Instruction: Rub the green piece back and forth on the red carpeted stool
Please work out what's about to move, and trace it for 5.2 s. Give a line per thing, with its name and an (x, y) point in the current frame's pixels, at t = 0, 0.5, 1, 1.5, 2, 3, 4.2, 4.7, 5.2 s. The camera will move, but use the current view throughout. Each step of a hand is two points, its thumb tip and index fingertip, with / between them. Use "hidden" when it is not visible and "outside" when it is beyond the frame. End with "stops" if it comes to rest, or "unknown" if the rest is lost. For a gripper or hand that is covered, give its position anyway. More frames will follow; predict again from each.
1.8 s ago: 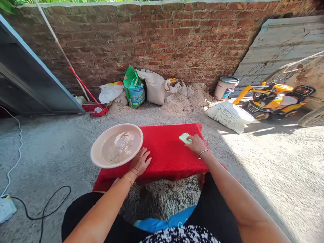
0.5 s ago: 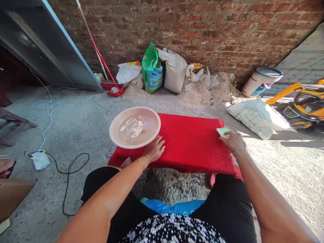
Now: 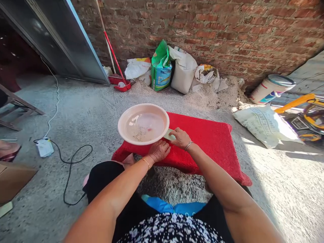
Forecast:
light green scrub brush: (171, 135) (197, 137) (198, 144) (175, 145) (192, 150) (181, 155) (252, 174) (197, 151) (239, 157)
left hand: (170, 147)/(167, 149) (168, 144)/(167, 146) (166, 144)/(167, 143) stops
right hand: (171, 140)/(169, 135) (199, 144)/(197, 138) (202, 151)/(198, 145) (180, 153)/(176, 146) (196, 157)/(192, 150) (185, 164)/(182, 156) (256, 182)/(251, 173) (202, 159)/(197, 150) (245, 167)/(239, 157)

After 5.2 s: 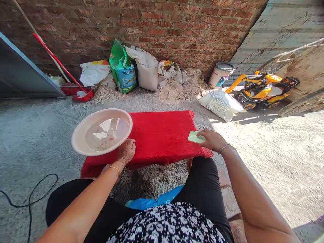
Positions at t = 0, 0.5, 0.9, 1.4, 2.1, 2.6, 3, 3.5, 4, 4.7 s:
light green scrub brush: (196, 137) (197, 145) (189, 146) (212, 153) (177, 136) (196, 142) (136, 155) (167, 147) (135, 151) (139, 158)
left hand: (134, 144)/(136, 142) (134, 144)/(136, 143) (134, 144)/(136, 143) (134, 144)/(136, 143) (134, 144)/(136, 143) (135, 146)/(138, 145) (118, 159)/(123, 160) (116, 168)/(118, 168) (124, 170)/(124, 171) (118, 163)/(119, 164)
right hand: (201, 143)/(197, 137) (203, 151)/(197, 143) (194, 153)/(188, 144) (219, 160)/(212, 150) (182, 142)/(176, 134) (198, 147)/(196, 140) (139, 161)/(135, 154) (169, 152)/(166, 146) (139, 157)/(135, 152) (144, 164)/(140, 158)

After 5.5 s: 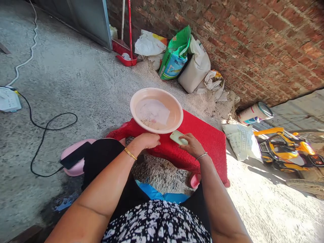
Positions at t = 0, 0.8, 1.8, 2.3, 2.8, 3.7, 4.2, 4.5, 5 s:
light green scrub brush: (179, 138) (189, 139) (226, 160) (205, 153) (211, 152) (223, 151) (186, 127) (225, 147) (185, 121)
left hand: (160, 144)/(156, 143) (173, 144)/(172, 144) (178, 145)/(179, 136) (178, 148)/(177, 139) (176, 146)/(176, 138) stops
right hand: (180, 146)/(179, 139) (189, 146)/(188, 140) (221, 162)/(224, 160) (201, 156)/(202, 152) unknown

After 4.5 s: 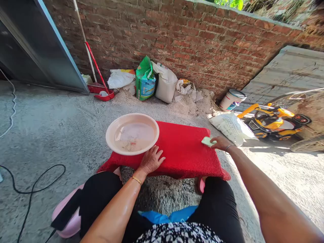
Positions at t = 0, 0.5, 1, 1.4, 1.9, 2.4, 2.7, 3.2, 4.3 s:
light green scrub brush: (209, 142) (165, 132) (213, 139) (185, 129) (184, 125) (200, 135) (165, 132) (227, 147) (212, 154)
right hand: (212, 146)/(210, 143) (167, 138)/(167, 133) (211, 144)/(213, 141) (183, 133)/(186, 131) (184, 130)/(186, 127) (199, 140)/(200, 138) (166, 139)/(167, 133) (223, 150)/(224, 148) (207, 157)/(210, 155)

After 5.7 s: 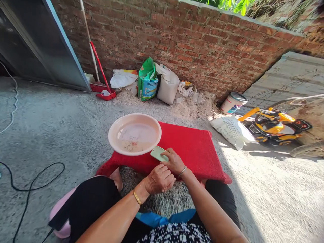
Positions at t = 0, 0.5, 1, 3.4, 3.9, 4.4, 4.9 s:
light green scrub brush: (160, 155) (222, 165) (163, 162) (155, 161) (226, 172) (152, 160) (223, 164)
left hand: (174, 180)/(170, 180) (180, 184)/(176, 183) (167, 187)/(167, 186) (168, 185)/(169, 184) (166, 188)/(167, 188) (167, 185)/(168, 184) (167, 189)/(168, 188)
right hand: (163, 162)/(161, 155) (219, 170)/(221, 165) (167, 171)/(164, 162) (159, 168)/(156, 161) (224, 175)/(225, 171) (158, 168)/(154, 160) (223, 170)/(224, 166)

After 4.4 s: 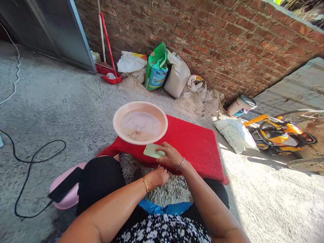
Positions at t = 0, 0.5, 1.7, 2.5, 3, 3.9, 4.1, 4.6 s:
light green scrub brush: (154, 151) (224, 165) (226, 163) (187, 140) (221, 155) (232, 169) (223, 163) (171, 157)
right hand: (160, 160)/(156, 152) (224, 171)/(225, 167) (231, 171)/(229, 165) (191, 147)/(188, 141) (223, 161)/(221, 154) (235, 177)/(232, 170) (227, 171)/(224, 163) (175, 166)/(171, 157)

